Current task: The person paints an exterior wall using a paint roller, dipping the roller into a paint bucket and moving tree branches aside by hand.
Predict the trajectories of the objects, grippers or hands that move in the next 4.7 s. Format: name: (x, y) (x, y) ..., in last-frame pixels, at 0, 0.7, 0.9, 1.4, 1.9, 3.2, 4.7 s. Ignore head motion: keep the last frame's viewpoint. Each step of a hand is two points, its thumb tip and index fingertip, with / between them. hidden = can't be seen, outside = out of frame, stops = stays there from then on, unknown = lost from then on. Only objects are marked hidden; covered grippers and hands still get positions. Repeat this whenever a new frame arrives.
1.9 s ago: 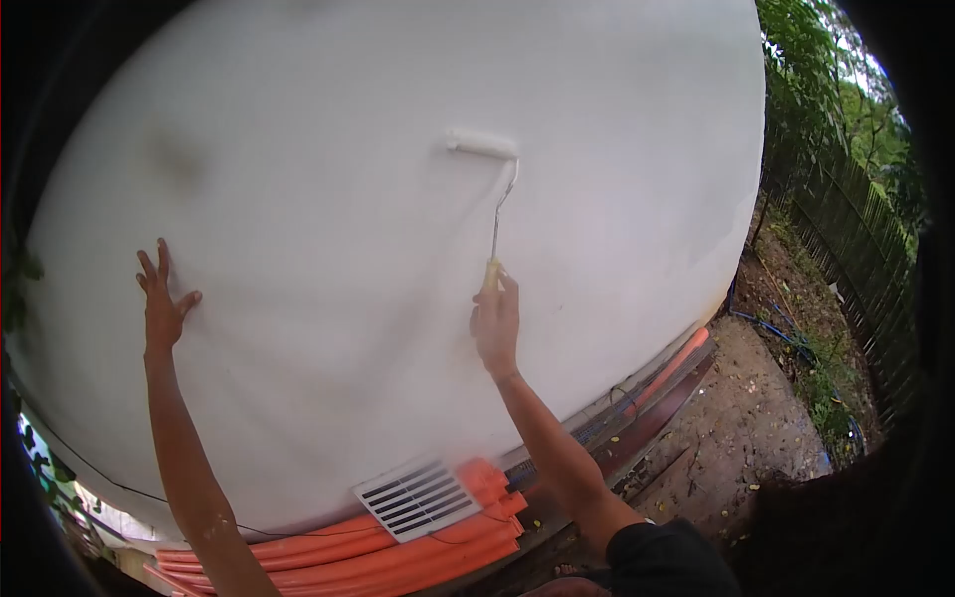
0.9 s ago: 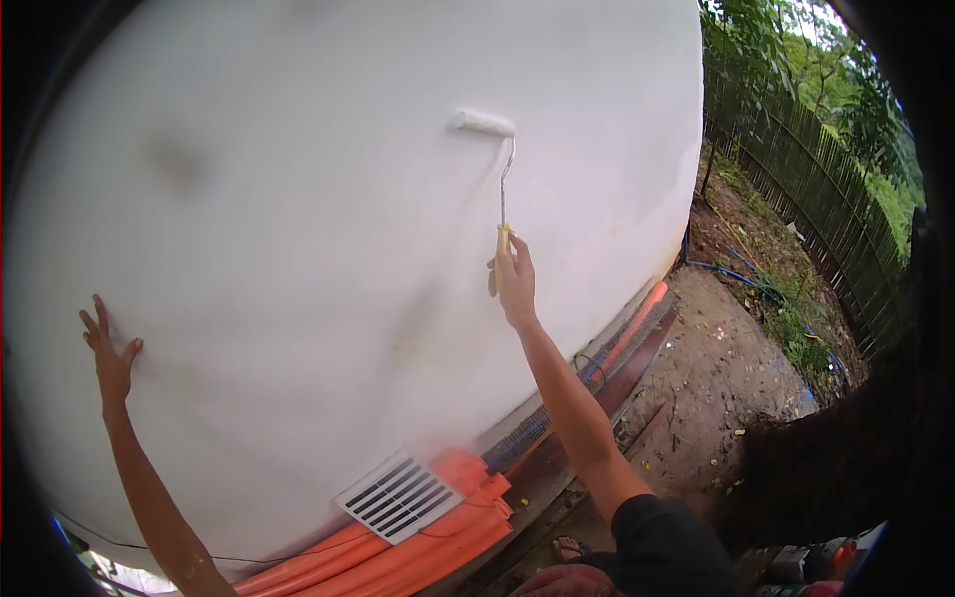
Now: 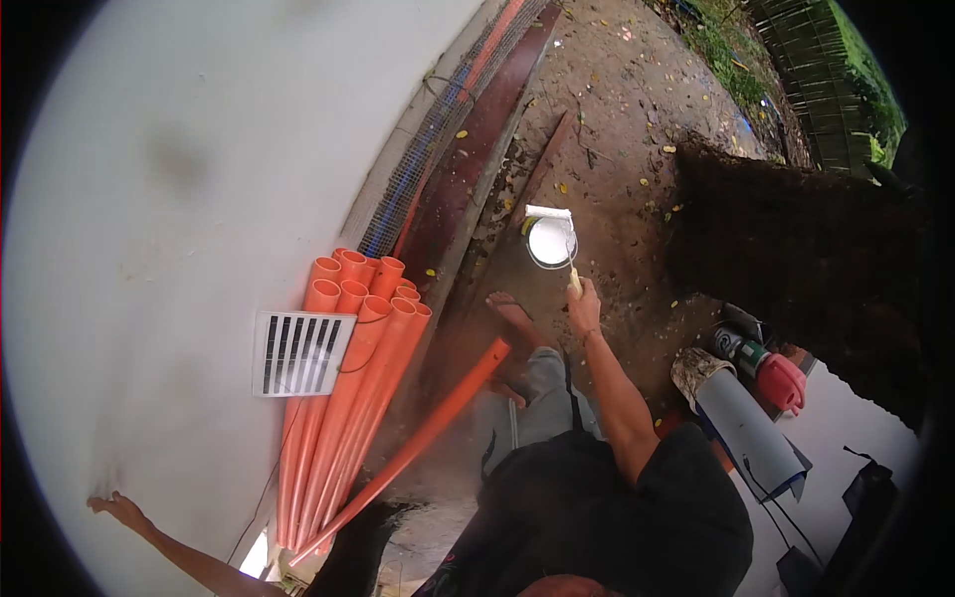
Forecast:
small paint roller with yellow handle: (569, 246) (559, 255) (562, 252) (558, 256) (558, 257) (567, 264) (431, 463)
left hand: (106, 489)/(87, 497) (134, 435)/(108, 444) (136, 428)/(109, 435) (140, 430)/(112, 437) (145, 434)/(117, 442) (130, 463)/(105, 472) (149, 540)/(121, 536)
right hand: (570, 285)/(578, 279) (565, 281)/(571, 277) (562, 273)/(569, 270) (561, 284)/(567, 281) (553, 294)/(562, 283) (557, 306)/(567, 299) (447, 492)/(445, 476)

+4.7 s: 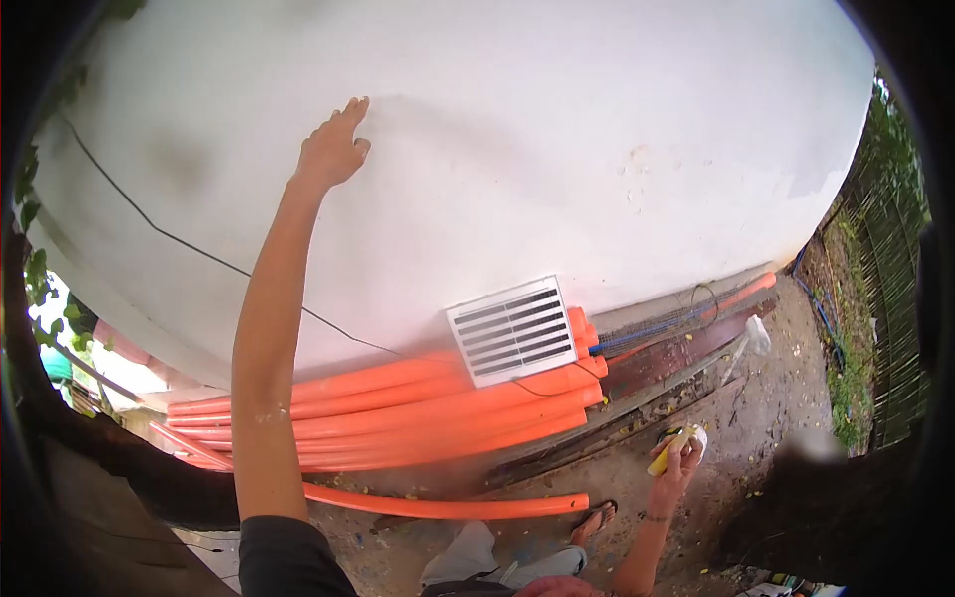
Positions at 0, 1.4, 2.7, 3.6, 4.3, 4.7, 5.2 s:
small paint roller with yellow handle: (727, 379) (417, 90) outside outside (494, 232) (483, 103) (511, 202)
left hand: (355, 146)/(358, 99) (256, 129)/(223, 79) (253, 136)/(221, 82) (253, 138)/(222, 82) (259, 128)/(225, 78) stops
right hand: (676, 447)/(684, 432) (422, 178)/(437, 161) (343, 5)/outside outside (491, 302)/(502, 288) (482, 195)/(495, 181) (509, 277)/(519, 263)

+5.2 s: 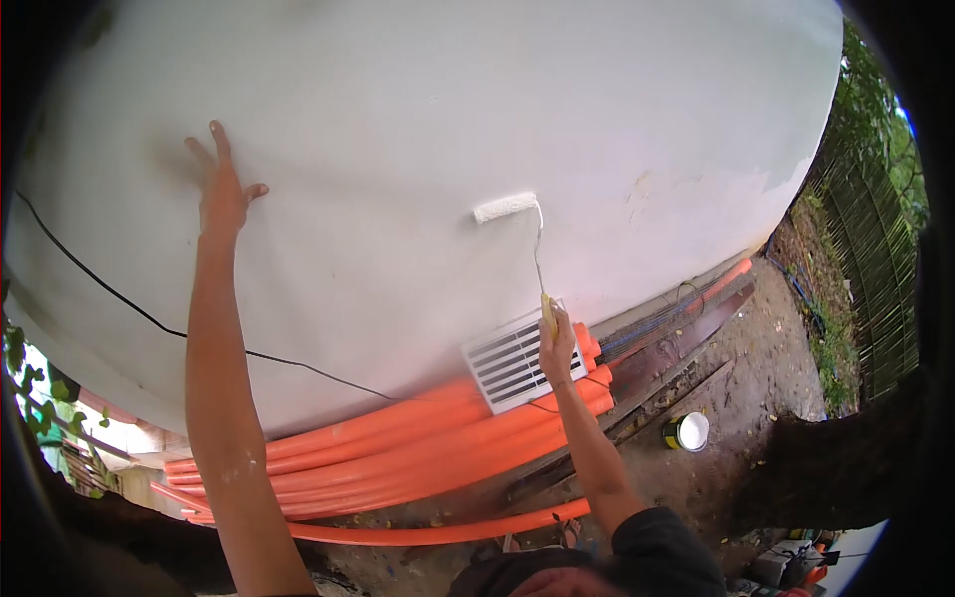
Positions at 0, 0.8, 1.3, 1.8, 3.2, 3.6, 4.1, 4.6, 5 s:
small paint roller with yellow handle: (537, 246) outside outside (567, 210) outside hidden (507, 155) (493, 269) (459, 277)
left hand: (255, 185)/(216, 120) (299, 178)/(274, 102) (299, 178)/(273, 100) (296, 162)/(278, 92) (297, 178)/(272, 102) (294, 178)/(272, 101) (234, 204)/(220, 139) (230, 232)/(200, 174) (230, 231)/(204, 173)
right hand: (544, 320)/(550, 305) outside outside (575, 285)/(581, 267) outside outside (517, 252)/(526, 231) (498, 355)/(505, 336) (464, 351)/(473, 337)

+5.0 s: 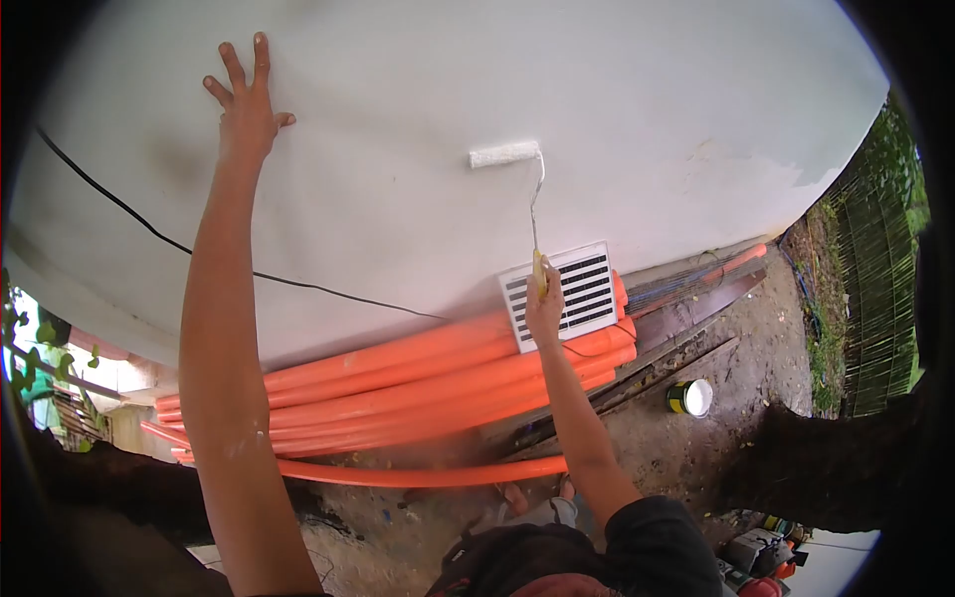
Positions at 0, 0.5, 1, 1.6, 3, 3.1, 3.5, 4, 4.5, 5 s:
small paint roller with yellow handle: (534, 197) (530, 161) (529, 158) (522, 156) hidden hidden outside (620, 291) (677, 523) (703, 482)
left hand: (280, 113)/(266, 34) (281, 111)/(264, 34) (282, 111)/(265, 34) (284, 108)/(269, 33) (281, 125)/(258, 40) (281, 124)/(258, 40) (281, 124)/(259, 41) (264, 118)/(255, 44) (591, 347)/(600, 325) (504, 455)/(502, 466)
right hand: (532, 276)/(541, 263) (528, 250)/(537, 234) (526, 247)/(535, 231) (520, 241)/(531, 219) unknown

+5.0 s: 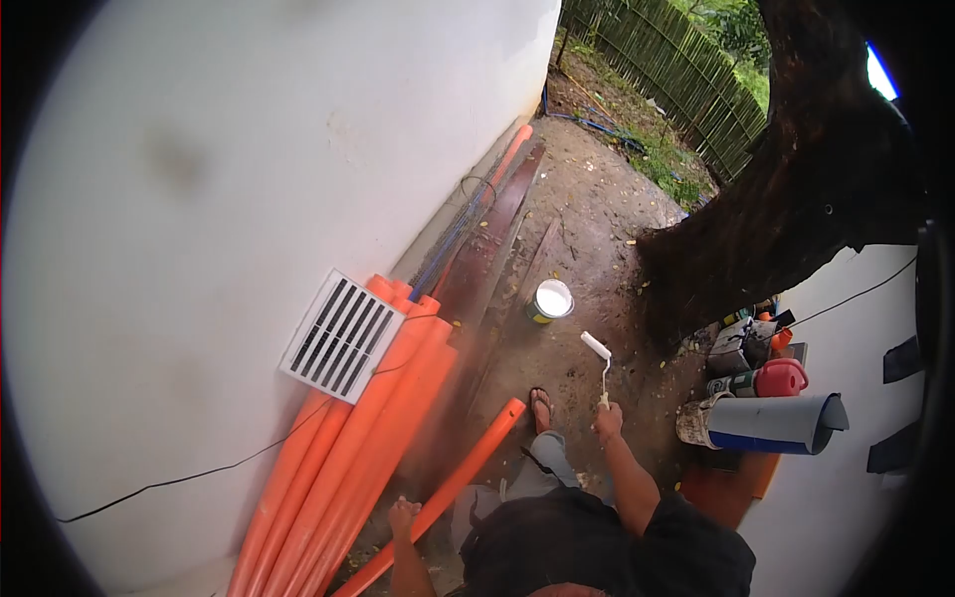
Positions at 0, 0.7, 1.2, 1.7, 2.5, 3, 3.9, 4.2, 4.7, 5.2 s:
small paint roller with yellow handle: (604, 372) (573, 296) (570, 294) (566, 297) (570, 292) (572, 306) (575, 299) (577, 297) (586, 293) (566, 213)
left hand: (402, 496)/(411, 503) (473, 484)/(481, 491) (493, 507)/(495, 511) (497, 514)/(501, 518) (489, 507)/(496, 515) (496, 493)/(499, 498) (499, 502)/(502, 509) (492, 503)/(497, 512) (463, 512)/(465, 520) (146, 423)/(140, 418)
right hand: (602, 404)/(603, 405) (578, 313)/(582, 311) (573, 308)/(577, 306) (569, 308)/(573, 306) (579, 315)/(583, 307) (580, 334)/(584, 321) (585, 325)/(586, 326) (584, 321)/(585, 323) (592, 321)/(587, 322) (552, 261)/(554, 249)

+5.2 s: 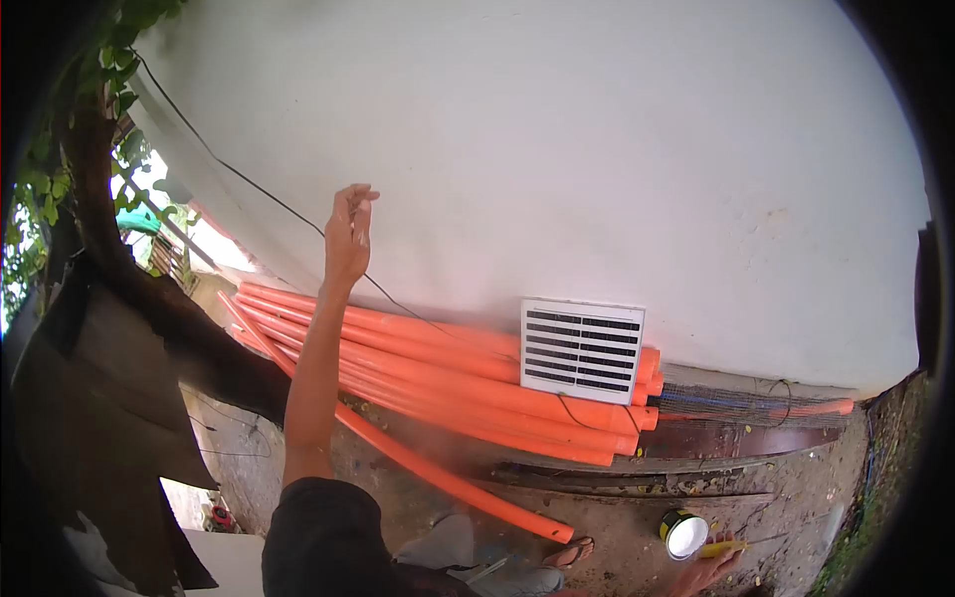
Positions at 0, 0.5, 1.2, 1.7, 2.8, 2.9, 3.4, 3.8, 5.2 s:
small paint roller with yellow handle: (776, 539) (668, 372) outside (383, 100) (369, 90) (345, 63) outside outside (455, 235)
left hand: (363, 200)/(366, 190) (249, 117)/(246, 106) (255, 82)/(238, 78) (263, 83)/(242, 79) (259, 82)/(238, 79) (255, 83)/(236, 79) (253, 84)/(235, 80) (253, 84)/(234, 80) (263, 79)/(240, 77)
right hand: (721, 550)/(736, 542) (583, 407)/(609, 396) (296, 56)/(310, 38) (360, 179)/(378, 166) (345, 180)/(362, 169) (328, 148)/(345, 134) outside outside (427, 299)/(442, 289)

